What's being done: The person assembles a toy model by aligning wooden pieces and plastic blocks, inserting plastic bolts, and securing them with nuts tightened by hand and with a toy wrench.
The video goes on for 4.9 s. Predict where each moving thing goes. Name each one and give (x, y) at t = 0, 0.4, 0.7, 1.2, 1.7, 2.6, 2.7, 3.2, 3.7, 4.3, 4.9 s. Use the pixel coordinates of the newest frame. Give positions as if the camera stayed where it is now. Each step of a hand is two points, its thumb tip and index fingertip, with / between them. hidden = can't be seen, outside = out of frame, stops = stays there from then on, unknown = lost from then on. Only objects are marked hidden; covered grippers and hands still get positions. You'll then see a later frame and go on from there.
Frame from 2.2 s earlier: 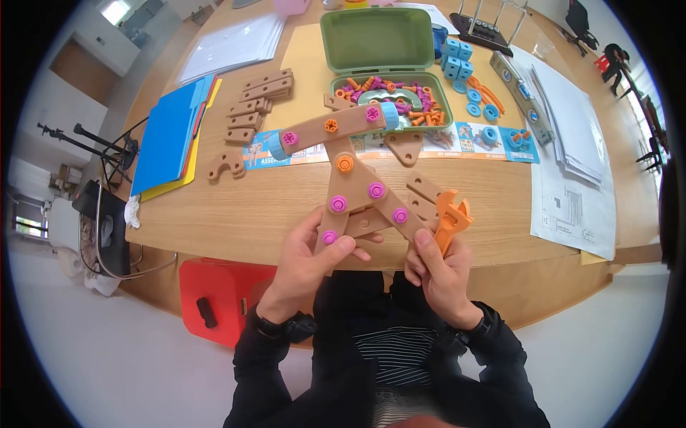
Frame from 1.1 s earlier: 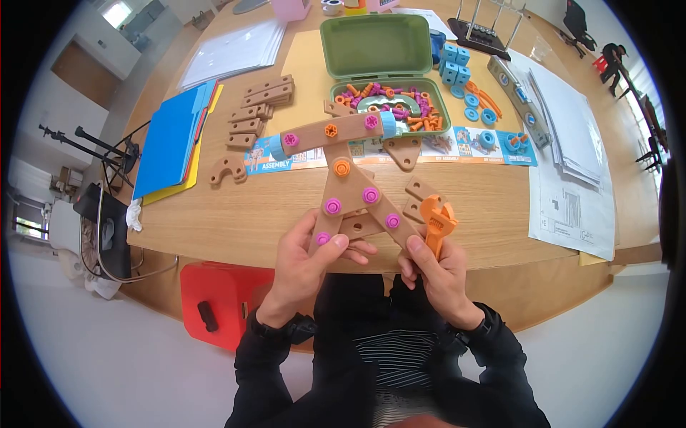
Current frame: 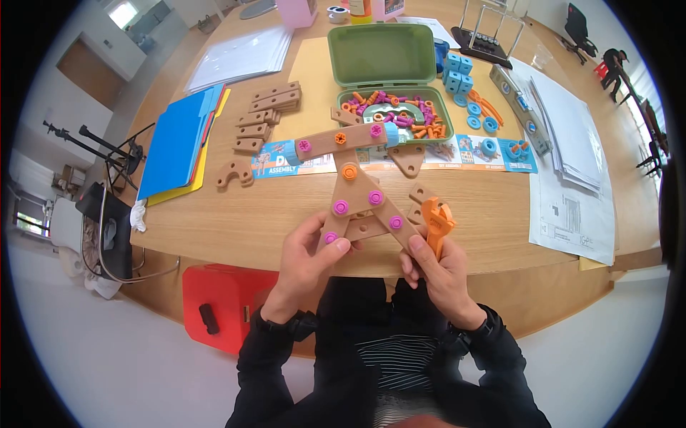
wooden A-frame toy assembly with bolts: (355, 192) (358, 187) (362, 184) (363, 184) (355, 190) (355, 192) (354, 192) (355, 195) (355, 193) (341, 214) (340, 215)
left hand: (346, 242)/(348, 212) (331, 231)/(348, 212) (338, 241)/(345, 205) (357, 252)/(350, 208) (354, 242)/(348, 210) (349, 234)/(346, 212) (344, 231)/(343, 212) (350, 242)/(351, 215) (342, 233)/(355, 218) (332, 225)/(355, 220) (328, 226)/(348, 210)
right hand: (416, 238)/(401, 236) (420, 230)/(405, 233) (424, 231)/(405, 228) (423, 230)/(406, 226) (416, 235)/(403, 228) (409, 240)/(399, 208) (408, 241)/(399, 209) (413, 237)/(404, 208) (413, 236)/(403, 207) (406, 246)/(393, 217) (405, 247)/(391, 218)

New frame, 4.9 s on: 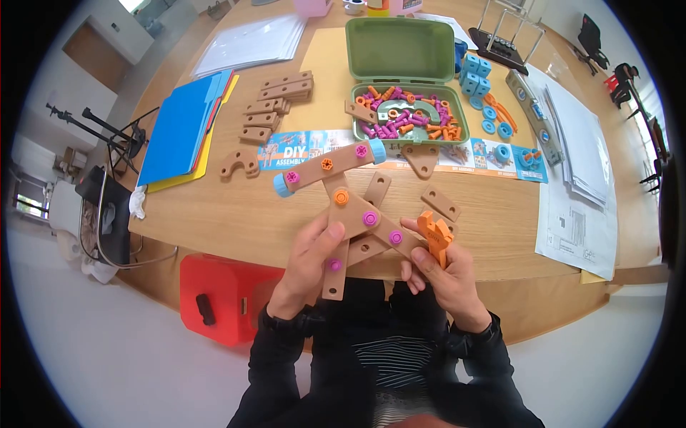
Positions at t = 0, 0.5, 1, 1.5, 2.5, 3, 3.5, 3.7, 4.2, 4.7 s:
wooden A-frame toy assembly with bolts: (350, 214) (343, 206) (321, 192) (334, 203) (353, 225) (349, 222) (348, 220) (351, 220) (357, 228) (358, 231)
orange toy wrench: (436, 239) (459, 230) (497, 200) (489, 213) (397, 231) (393, 231) (395, 234) (401, 235) stops
left hand: (338, 225)/(359, 209) (331, 216)/(353, 208) (313, 204)/(334, 196) (326, 211)/(342, 202) (351, 237)/(354, 222) (351, 232)/(353, 219) (350, 231)/(351, 216) (351, 232)/(353, 215) (353, 240)/(358, 224) (359, 243)/(363, 226)
right hand: (416, 251)/(403, 221) (440, 244)/(429, 226) (496, 215)/(502, 197) (476, 222)/(484, 201) (402, 235)/(398, 215) (392, 239)/(396, 226) (394, 240)/(395, 228) (401, 239)/(400, 227) (403, 231)/(403, 222) (401, 234)/(404, 220)

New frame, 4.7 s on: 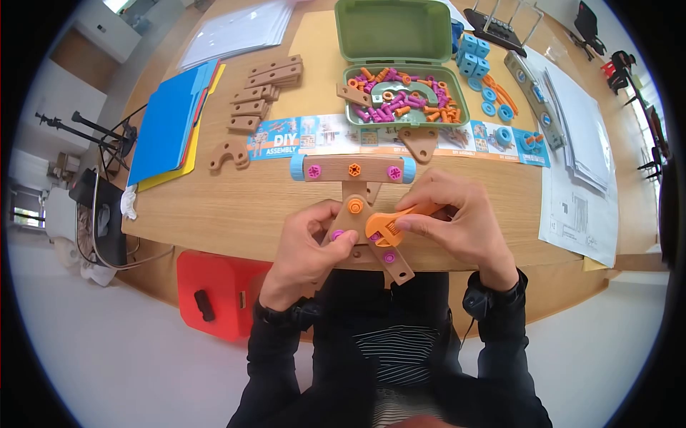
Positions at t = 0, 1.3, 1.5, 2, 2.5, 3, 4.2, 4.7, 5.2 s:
wooden A-frame toy assembly with bolts: (355, 221) (349, 192) (356, 195) (360, 193) (361, 195) (358, 196) (369, 203) (368, 202) (363, 204)
orange toy wrench: (403, 219) (411, 215) (414, 212) (399, 218) (395, 225) (389, 233) (403, 230) (398, 231) (382, 245)
left hand: (357, 234)/(360, 215) (331, 201)/(344, 181) (343, 209)/(355, 185) (371, 234)/(359, 185) (371, 234)/(360, 188) (343, 209)/(358, 194) (355, 219)/(369, 202) (352, 216)/(366, 198) (346, 213)/(358, 209)
right hand: (401, 224)/(404, 209) (417, 231)/(410, 213) (425, 221)/(418, 203) (409, 226)/(400, 209) (407, 232)/(401, 217) (400, 244)/(399, 231) (413, 236)/(414, 224) (410, 238)/(410, 228) (389, 263)/(389, 255)

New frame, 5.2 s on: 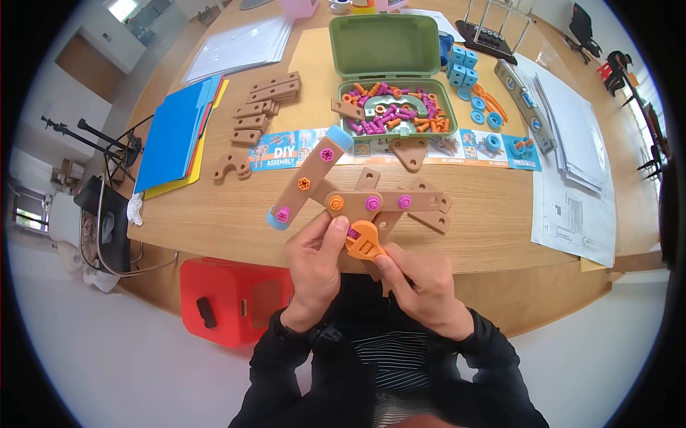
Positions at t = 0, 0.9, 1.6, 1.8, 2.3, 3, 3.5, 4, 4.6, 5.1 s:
wooden A-frame toy assembly with bolts: (354, 210) (310, 189) (298, 180) (296, 180) (317, 181) (321, 190) (317, 188) (318, 185) (304, 181) (316, 182)
orange toy wrench: (374, 249) (479, 169) stops
three-hole wooden strip: (367, 180) (367, 180) (367, 180) (371, 192) (421, 173) (420, 168) stops
short two-hole wooden strip: (432, 193) (432, 193) (432, 193) (432, 193) (462, 181) (457, 178) stops
short two-hole wooden strip: (430, 219) (430, 219) (430, 219) (430, 219) (466, 196) (454, 198) stops
triangular wooden plate: (408, 152) (408, 152) (408, 152) (408, 152) (433, 151) stops
blue plastic cube block: (468, 78) (468, 78) (468, 78) (468, 78) (468, 78) (468, 78) (468, 78) (468, 75) (419, 157) (390, 198)
left hand: (338, 218)/(349, 214) (297, 199)/(310, 193) (286, 189)/(302, 176) (283, 188)/(298, 174) (301, 186)/(318, 179) (303, 196)/(318, 187) (299, 197)/(313, 190) (302, 194)/(314, 186) (286, 187)/(306, 182) (298, 188)/(311, 185)
right hand: (379, 264)/(378, 257) (488, 180)/(490, 164) (413, 212)/(409, 190) (370, 238)/(363, 204) (419, 223)/(419, 184) (482, 113)/(485, 85) (467, 83)/(480, 65) (474, 60)/(473, 44) (429, 168)/(422, 131) (401, 220)/(388, 184)

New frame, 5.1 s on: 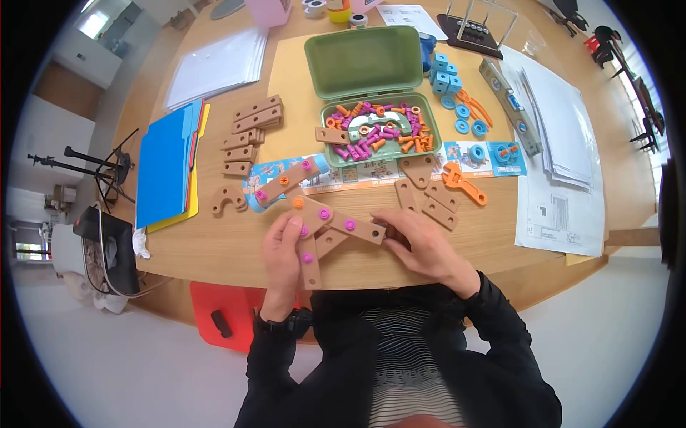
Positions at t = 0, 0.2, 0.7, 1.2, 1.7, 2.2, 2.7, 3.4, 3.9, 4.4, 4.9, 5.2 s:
wooden A-frame toy assembly with bolts: (310, 215) (311, 214) (310, 221) (311, 222) (311, 232) stops
blue plastic cube block: (441, 82) (441, 82) (441, 82) (441, 82) (441, 82) (441, 82) (441, 82) (441, 82) (450, 84) (468, 91) (400, 242) (373, 271)
left hand: (294, 221)/(306, 215) (299, 217)/(310, 211) (297, 225)/(307, 219) (301, 228)/(310, 222) (298, 239)/(306, 239) (288, 240)/(289, 238) (288, 243)/(295, 234) (281, 269)/(290, 264) (279, 265)/(288, 261) (279, 264)/(289, 260) (287, 275)/(295, 272) (307, 280)/(305, 279)

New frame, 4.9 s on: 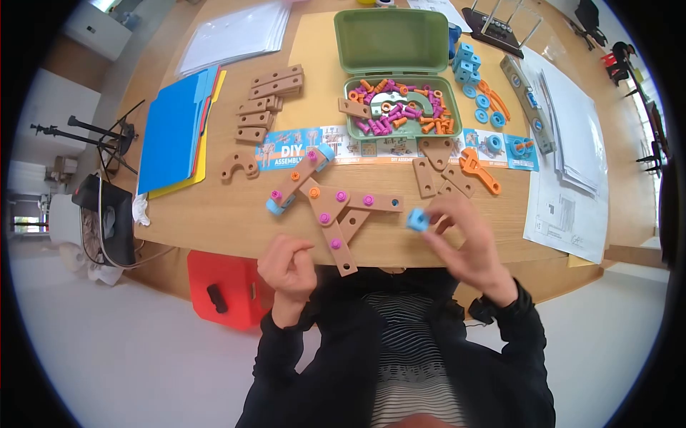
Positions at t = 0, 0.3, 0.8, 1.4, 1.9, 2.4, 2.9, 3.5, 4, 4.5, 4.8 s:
blue plastic cube block: (418, 220) (385, 249) (371, 255) (366, 261) (364, 263) (359, 261) stops
left hand: (297, 247)/(306, 244) (317, 254)/(315, 252) (334, 254)/(338, 258) (337, 251)/(340, 254) (343, 251)/(344, 252) (346, 252)/(345, 253) (350, 255)/(346, 258) (348, 256)/(349, 253) (344, 255)/(344, 257) (354, 273)/(323, 251) (364, 269)/(336, 252)
right hand: (429, 232)/(432, 210) (394, 265)/(393, 244) (379, 268)/(379, 247) (373, 272)/(373, 251) (369, 274)/(371, 251) (365, 273)/(367, 249) (393, 255)/(395, 223) (399, 216)/(400, 178) (398, 209)/(396, 179) stops

